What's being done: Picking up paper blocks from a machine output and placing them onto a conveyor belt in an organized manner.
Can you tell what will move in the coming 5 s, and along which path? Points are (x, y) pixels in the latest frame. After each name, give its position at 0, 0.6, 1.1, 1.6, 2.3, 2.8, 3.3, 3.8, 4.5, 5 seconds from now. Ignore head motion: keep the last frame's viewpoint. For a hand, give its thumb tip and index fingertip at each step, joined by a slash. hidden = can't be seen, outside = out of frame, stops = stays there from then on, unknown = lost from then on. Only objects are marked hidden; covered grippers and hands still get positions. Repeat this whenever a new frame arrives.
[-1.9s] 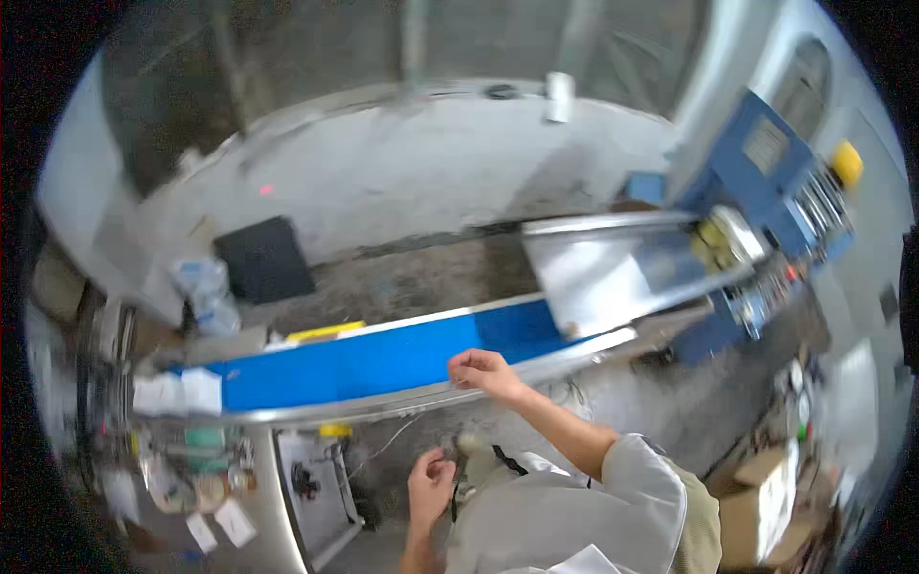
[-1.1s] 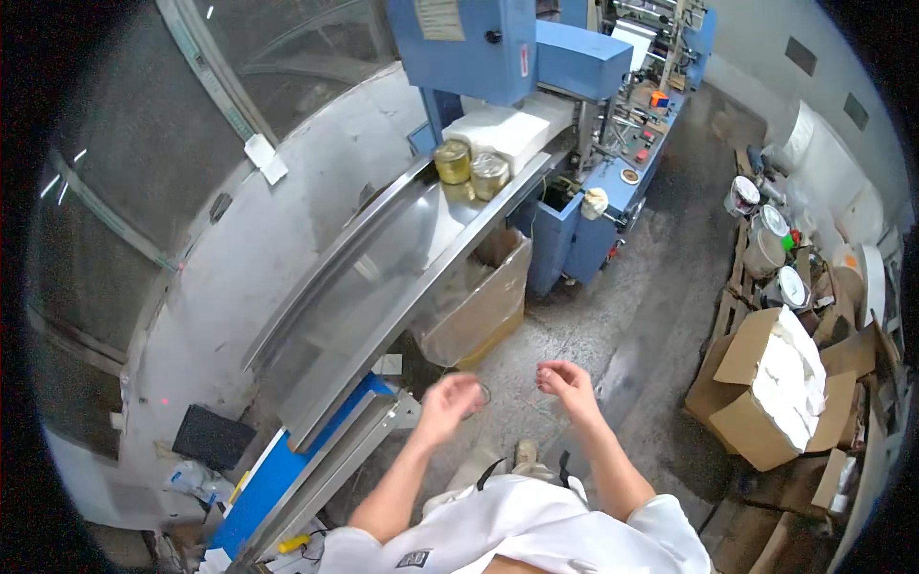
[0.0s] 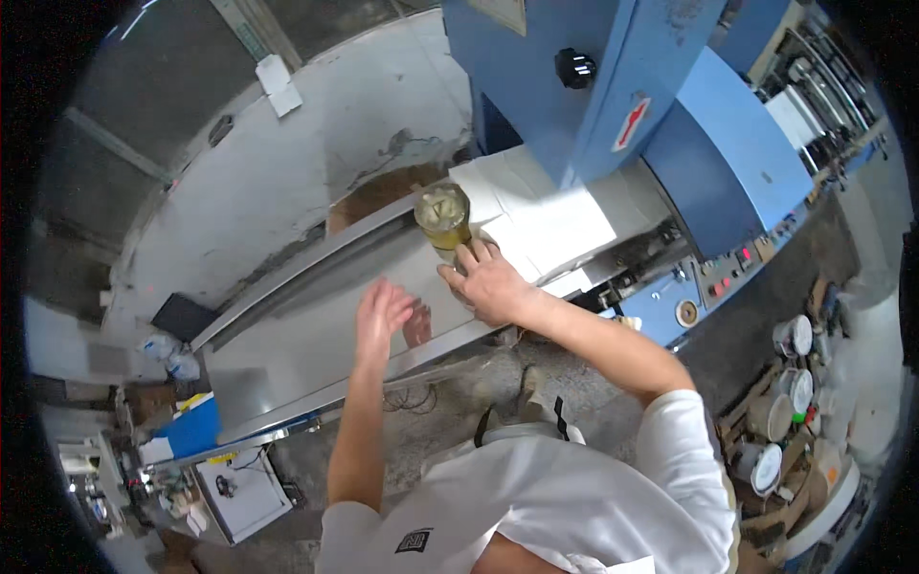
silver-topped cylindrical weight: (475, 268) (583, 326) (583, 351) (528, 331) (498, 274) stops
white paper stack with printed logo: (511, 237) (518, 242) (519, 238) (464, 274) (386, 292) (387, 294) (387, 294) (384, 288) (389, 287) (399, 292)
plain white paper stack: hidden (521, 239) (529, 230) (434, 289) (293, 343) (295, 340) (298, 332) (302, 323) (263, 360) (263, 360)
left hand: (388, 283)/(388, 281) (536, 240)/(496, 232) (538, 244)/(487, 230) (431, 289)/(425, 274) (329, 312)/(344, 309) (350, 325)/(353, 310) (351, 325)/(360, 314) (353, 323)/(352, 307) (361, 308)/(364, 306) (378, 307)/(378, 301)
right hand: (471, 288)/(445, 256) (632, 311)/(600, 282) (620, 335)/(594, 318) (550, 330)/(538, 284) (420, 275)/(428, 273) (383, 271)/(397, 278) (366, 291)/(396, 268) (368, 316)/(392, 258) (369, 308)/(397, 261) (391, 281)/(413, 267)

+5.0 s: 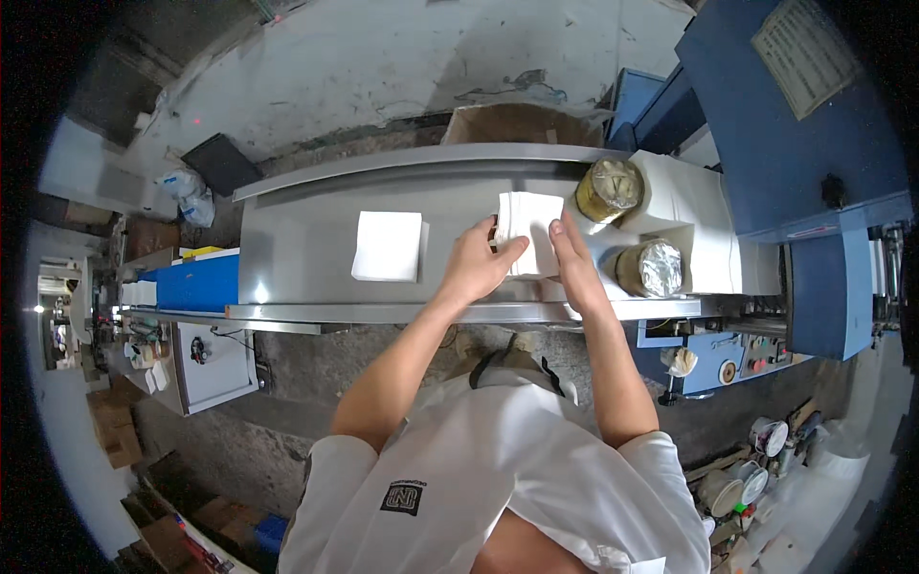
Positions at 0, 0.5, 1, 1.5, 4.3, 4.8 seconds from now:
white paper stack with printed logo: (540, 232) (540, 232) (540, 235) (554, 240) (610, 462) (608, 458)
thin bunch of white paper sheets: (507, 227) (505, 230) (467, 214) (504, 107) hidden hidden
left hand: (526, 241)/(518, 232) (511, 242)/(511, 235) (439, 220)/(446, 208) (456, 112)/(467, 116) (619, 463)/(600, 459) (614, 460)/(601, 457)
right hand: (561, 224)/(566, 216) (556, 224)/(564, 212) (538, 249)/(573, 208) (593, 251)/(579, 226) unknown

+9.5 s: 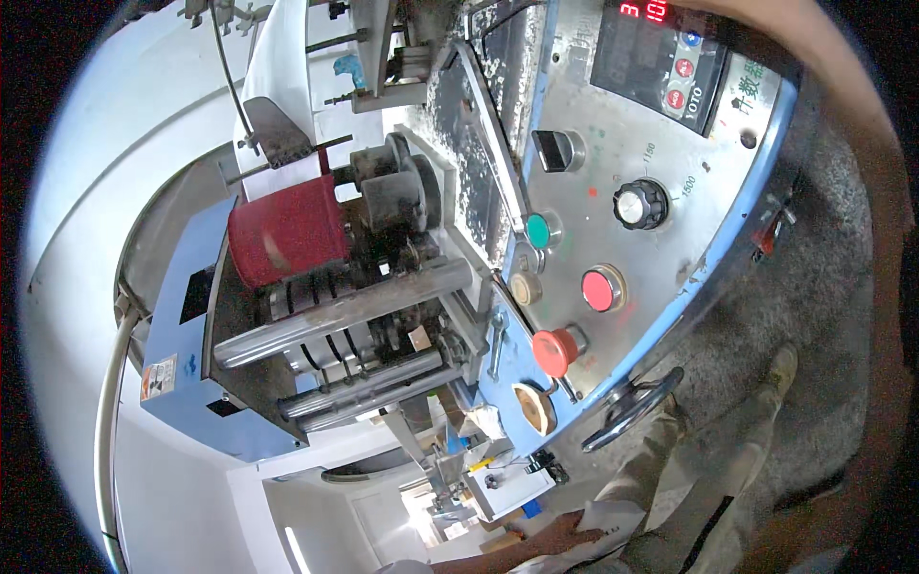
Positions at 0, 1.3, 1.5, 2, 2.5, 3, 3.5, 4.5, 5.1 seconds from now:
white paper stack with printed logo: (610, 522) (452, 506) (435, 496) (413, 461) (407, 440) (411, 423) (406, 420) (409, 413) (407, 407)
left hand: (603, 535)/(597, 523) (446, 508)/(456, 498) (420, 500)/(429, 489) (410, 472)/(417, 461) (404, 447)/(411, 439) (423, 425)/(425, 417) (401, 429)/(404, 419) (420, 422)/(425, 419) (425, 425)/(427, 419)

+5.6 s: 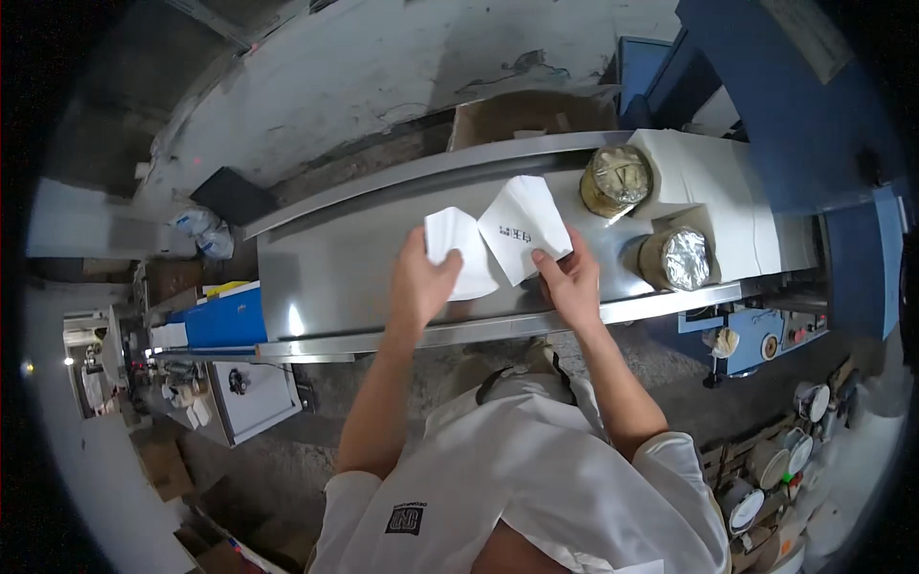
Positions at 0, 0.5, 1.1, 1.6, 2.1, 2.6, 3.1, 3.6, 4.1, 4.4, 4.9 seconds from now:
white paper stack with printed logo: (524, 228) (507, 243) (496, 246) (494, 232) (499, 237) (505, 301) (501, 294) (479, 277) (483, 275) (480, 281) (418, 273)
plain white paper stack: (459, 253) (471, 248) (471, 247) (464, 245) (463, 245) (465, 259) (464, 264) (452, 259) (456, 262) (459, 261) (433, 288)
left hand: (455, 252)/(436, 232) (492, 241)/(477, 229) (493, 242)/(485, 225) (466, 235)/(460, 223) (467, 234)/(461, 219) (474, 253)/(477, 236) (480, 261)/(489, 244) (467, 257)/(469, 237) (470, 260)/(471, 247) (472, 259)/(474, 245) (445, 232)/(465, 228)
right hand: (543, 253)/(557, 224) (522, 238)/(541, 207) (516, 243)/(528, 231) (529, 249)/(544, 221) (523, 255)/(534, 228) (557, 301)/(529, 264) (553, 286)/(531, 242) (526, 266)/(502, 237) (524, 267)/(498, 239) (536, 245)/(509, 225) (504, 239)/(494, 222)

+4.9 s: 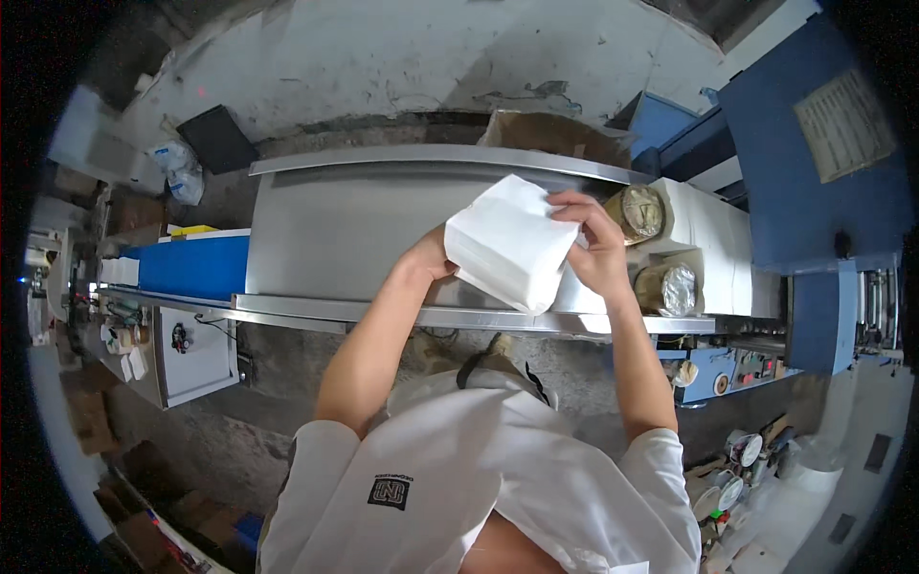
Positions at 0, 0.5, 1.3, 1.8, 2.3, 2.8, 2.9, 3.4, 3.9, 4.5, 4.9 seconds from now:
yellow tape-wrapped cylindrical weight: (636, 214) (636, 214) (636, 214) (636, 214) (636, 214) (636, 214) (636, 214) (636, 214) (620, 211) (609, 263) (608, 256)
white paper stack with printed logo: (517, 241) (522, 236) (526, 231) (511, 233) (520, 228) (518, 230) (512, 237) (340, 254) (333, 259) stops
plain white paper stack: (471, 267) (490, 233) (490, 234) (486, 231) (504, 217) (475, 233) (469, 238) (345, 260) (339, 264) stops
left hand: (486, 219)/(500, 221) (504, 228)/(494, 218) (511, 240)/(496, 223) (514, 219)/(508, 217) (519, 206)/(513, 204) (465, 203)/(500, 201) (452, 207)/(491, 209) (326, 257)/(323, 239) (596, 194)/(566, 180) (692, 209)/(653, 182) (662, 194)/(634, 178)
right hand: (561, 237)/(561, 219) (548, 263)/(529, 232) (516, 286)/(537, 224) (502, 294)/(537, 226) (549, 191)/(527, 182) (542, 196)/(568, 186) (527, 212)/(550, 202) (543, 249)/(563, 222) (597, 233)/(624, 195) (578, 268)/(597, 235) (580, 270)/(605, 232)

